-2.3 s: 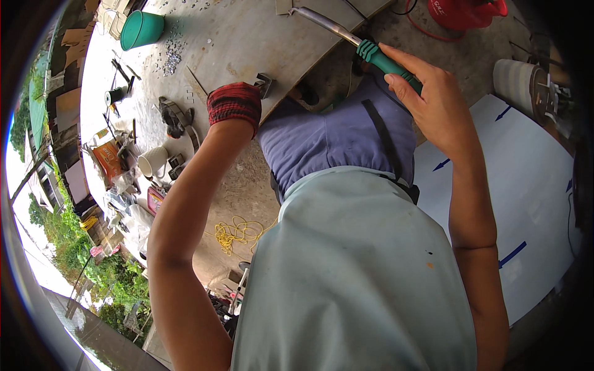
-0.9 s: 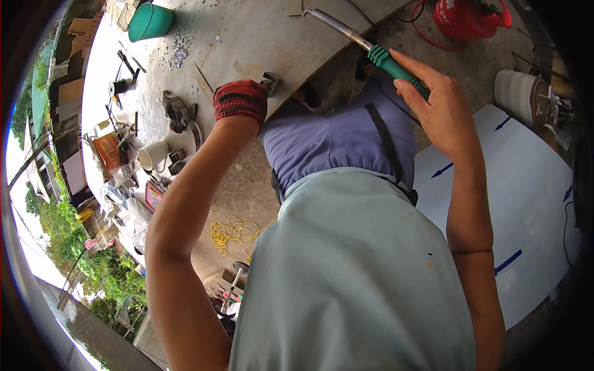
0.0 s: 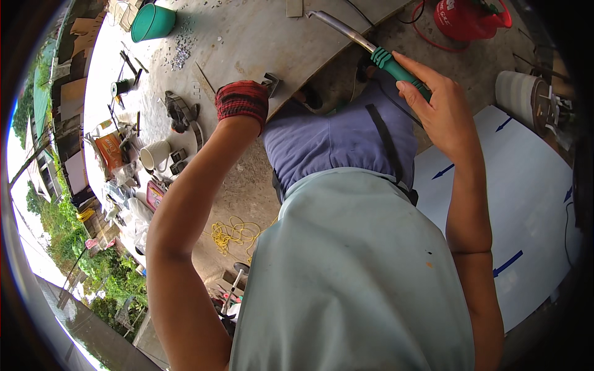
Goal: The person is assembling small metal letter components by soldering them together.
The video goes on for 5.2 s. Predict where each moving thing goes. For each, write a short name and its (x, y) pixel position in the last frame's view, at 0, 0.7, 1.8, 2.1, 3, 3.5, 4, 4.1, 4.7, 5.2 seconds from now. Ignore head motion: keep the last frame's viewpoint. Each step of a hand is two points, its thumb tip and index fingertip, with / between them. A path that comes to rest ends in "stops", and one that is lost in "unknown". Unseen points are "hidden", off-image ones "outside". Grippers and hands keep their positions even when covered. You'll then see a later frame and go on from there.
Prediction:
green-handled soldering iron: (376, 52) (384, 57) outside outside outside stops
metal letter E: (271, 84) (270, 85) (268, 88) (268, 88) (268, 88) (248, 91) (217, 123) (216, 126) (214, 132) (212, 135)
red-handled long-nose pliers: hidden hidden (243, 90) (249, 87) (233, 92) (221, 95) (221, 95) (221, 95) (230, 97) (243, 86)
left hand: (253, 97)/(251, 100) (257, 94)/(249, 98) (247, 98)/(236, 94) (252, 97)/(239, 93) (274, 103)/(282, 70) (273, 104)/(243, 80) (239, 117)/(200, 113) (238, 119)/(200, 115) (234, 123)/(198, 122) (235, 125)/(196, 123)
right hand: (400, 82)/(399, 55) (406, 86)/(405, 58) outside outside outside (323, 56)/(315, 45) (256, 113)/(254, 92) (252, 118)/(250, 95) (268, 107)/(267, 94) (279, 94)/(270, 71)

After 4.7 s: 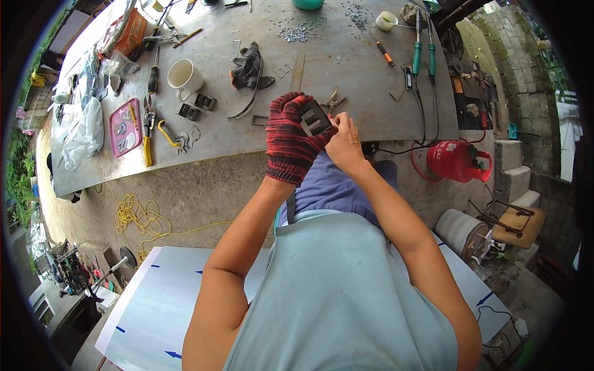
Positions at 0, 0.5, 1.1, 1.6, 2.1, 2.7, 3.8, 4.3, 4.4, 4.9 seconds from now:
metal letter E: (314, 118) (318, 120) (321, 117) (337, 120) (336, 121) (337, 125) (347, 126) (349, 131) stops
red-handled long-nose pliers: (330, 106) (336, 106) (388, 132) (392, 139) (390, 133) (391, 139) (429, 147) (433, 150) stops
left hand: (331, 128)/(310, 98) (339, 131)/(315, 98) (331, 133)/(320, 100) (342, 136)/(339, 101) (345, 141)/(338, 105) (344, 141)/(337, 106) (360, 154)/(349, 105) (359, 153)/(354, 109) (358, 152)/(354, 109) (362, 156)/(354, 109)
right hand: (322, 134)/(330, 124) (331, 131)/(343, 111) (388, 142)/(389, 127) (387, 143)/(393, 132) (382, 133)/(392, 130) (383, 140)/(394, 142) (430, 161)/(431, 141) (430, 164)/(433, 145) stops

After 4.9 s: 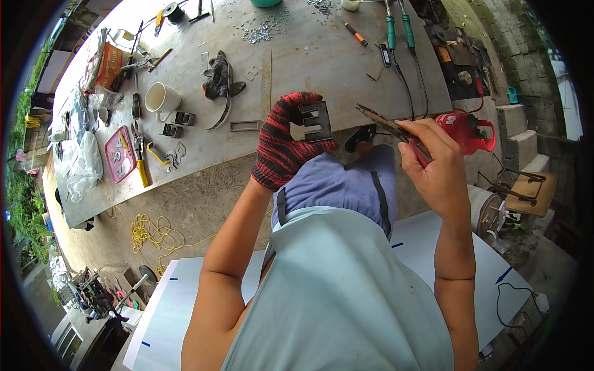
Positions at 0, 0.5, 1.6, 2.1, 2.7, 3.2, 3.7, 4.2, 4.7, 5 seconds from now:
red-handled long-nose pliers: (400, 131) (397, 134) (400, 143) (395, 142) (393, 144) (390, 145) stops
left hand: (334, 147)/(315, 100) (332, 159)/(314, 100) (327, 133)/(316, 93) (326, 138)/(309, 99) (326, 135)/(305, 76) (325, 136)/(308, 85) (327, 145)/(302, 95) (325, 158)/(303, 97) (323, 161)/(304, 95) (319, 157)/(304, 96)
right hand: (404, 146)/(405, 125) (406, 149)/(406, 129) (405, 152)/(405, 137) (400, 154)/(400, 137) unknown

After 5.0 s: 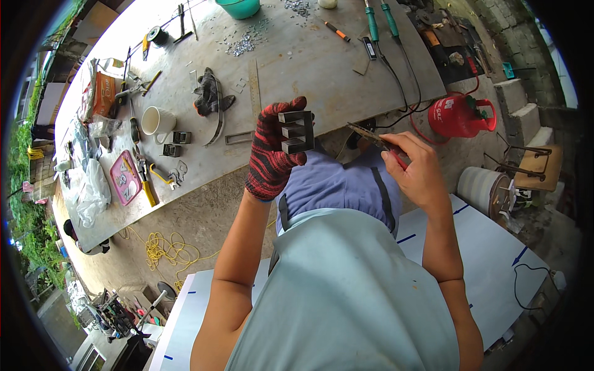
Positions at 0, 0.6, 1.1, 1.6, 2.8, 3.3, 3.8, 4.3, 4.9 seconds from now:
metal letter E: (297, 132) (295, 136) (300, 137) (307, 129) (316, 114) stops
red-handled long-nose pliers: (381, 143) (388, 143) (389, 143) hidden (384, 133) (357, 116) (317, 108) (281, 97) (280, 99)
left hand: (305, 161)/(286, 103) (294, 164)/(281, 105) (297, 166)/(285, 106) (310, 159)/(297, 100) (317, 128)/(311, 99) (333, 159)/(313, 126) (307, 147)/(283, 123) (272, 126)/(261, 106) (279, 128)/(258, 106)

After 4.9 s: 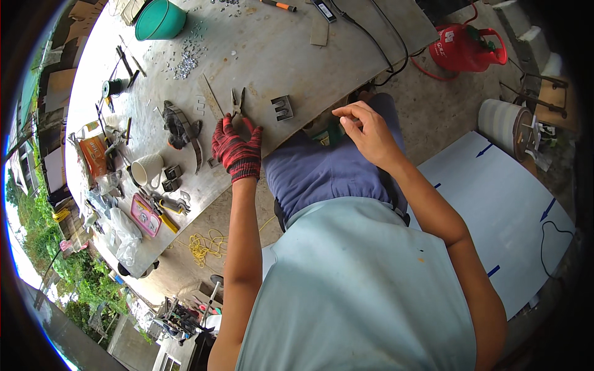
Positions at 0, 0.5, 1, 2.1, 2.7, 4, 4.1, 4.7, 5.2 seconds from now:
metal letter E: (282, 108) (281, 108) (284, 106) (284, 106) (281, 106) (303, 109) (304, 109) (295, 101) (295, 97)
left hand: (257, 130)/(227, 116) (290, 121)/(270, 90) outside (206, 174)/(199, 141) (293, 115)/(275, 92) (321, 118)/(287, 101) (322, 120)/(287, 101) (309, 111)/(282, 92) (309, 108)/(283, 91)
right hand: (344, 118)/(337, 113) (343, 130)/(337, 125) (301, 74)/(300, 72) (269, 66)/(275, 61) (289, 98)/(290, 94) (309, 97)/(306, 90) (324, 90)/(320, 83) (341, 55)/(336, 49) outside

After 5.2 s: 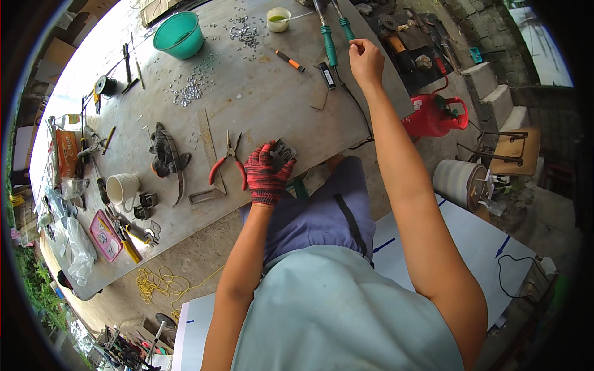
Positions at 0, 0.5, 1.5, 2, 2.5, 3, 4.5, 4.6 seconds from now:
thin flux brush: (295, 17) (295, 17) (292, 14) (318, 53) (298, 151) (293, 151) (303, 150) (302, 148)
right hand: (351, 45)/(351, 43) (326, 32)/(329, 28) (308, 8)/(306, 4) (338, 53)/(334, 46) (319, 164)/(314, 153) (307, 162)/(302, 152) (323, 159)/(315, 149) (327, 156)/(319, 146)

